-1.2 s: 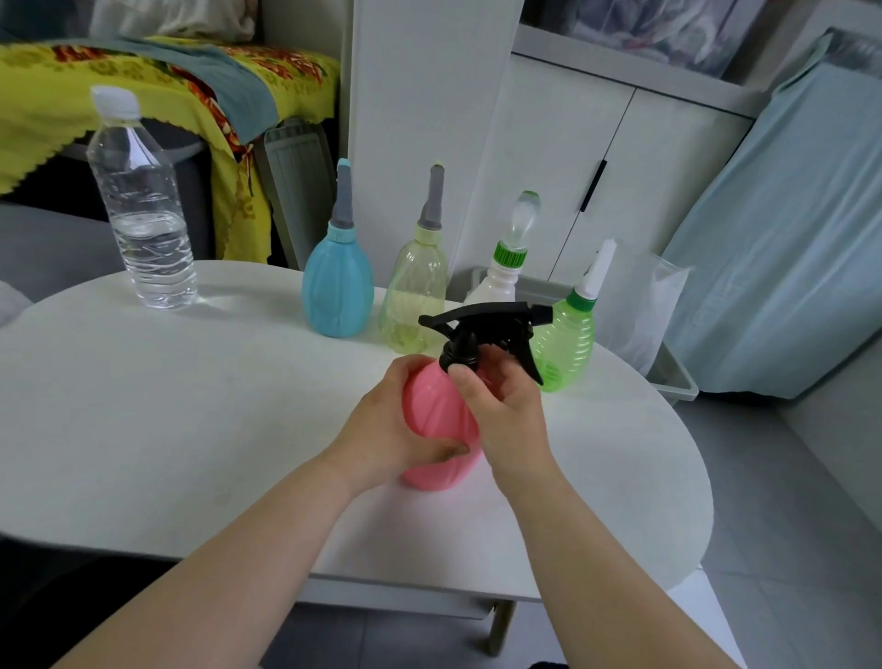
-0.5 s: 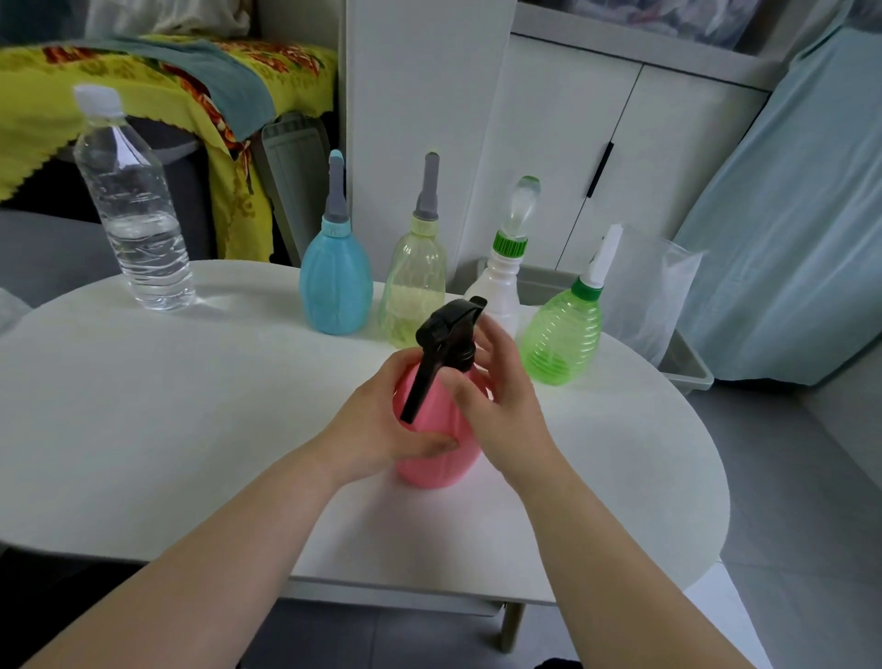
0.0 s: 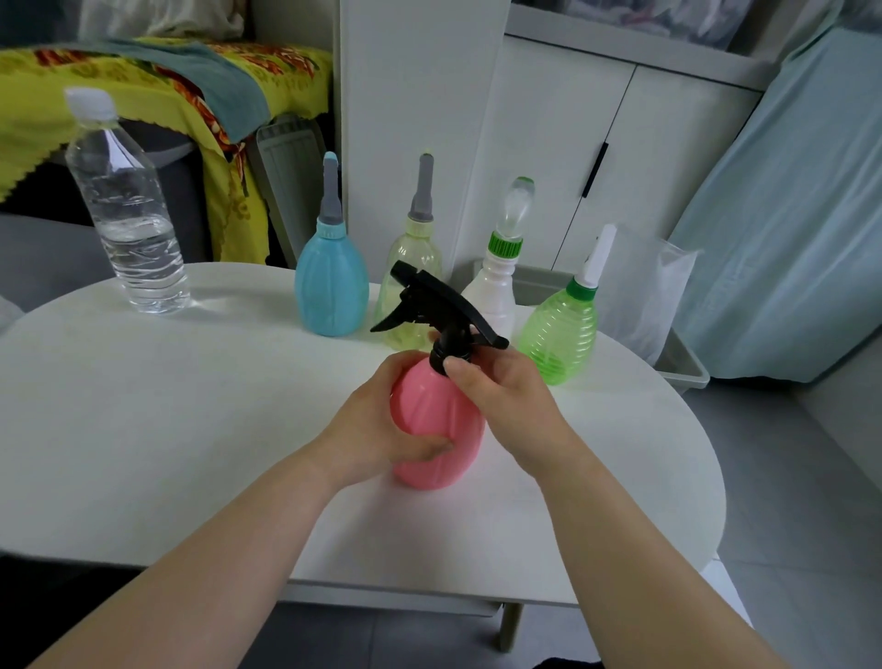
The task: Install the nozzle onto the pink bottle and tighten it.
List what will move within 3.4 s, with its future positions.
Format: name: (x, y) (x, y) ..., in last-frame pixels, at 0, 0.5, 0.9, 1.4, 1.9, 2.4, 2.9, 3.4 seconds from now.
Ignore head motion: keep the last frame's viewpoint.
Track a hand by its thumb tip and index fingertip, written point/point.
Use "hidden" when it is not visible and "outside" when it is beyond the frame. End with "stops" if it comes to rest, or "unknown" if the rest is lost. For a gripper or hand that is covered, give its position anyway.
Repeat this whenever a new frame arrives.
pink bottle: (437, 422) (438, 422) (441, 423) (445, 423) (448, 423) (452, 421) (656, 389) (657, 389)
black spray nozzle: (444, 312) (465, 315) (469, 311) (483, 315) (472, 313) (492, 324) (730, 305) (714, 304)
left hand: (453, 443)/(431, 354) (457, 443)/(432, 362) (462, 446)/(430, 355) (462, 471)/(422, 370) (468, 466)/(420, 371) (481, 480)/(444, 368) (468, 448)/(462, 407) (468, 444)/(463, 402)
right hand: (434, 360)/(426, 340) (437, 362)/(449, 338) (404, 355)/(414, 345) (427, 345)/(433, 353) (417, 367)/(427, 371) (425, 364)/(455, 353) (673, 328)/(684, 318) (666, 336)/(680, 322)

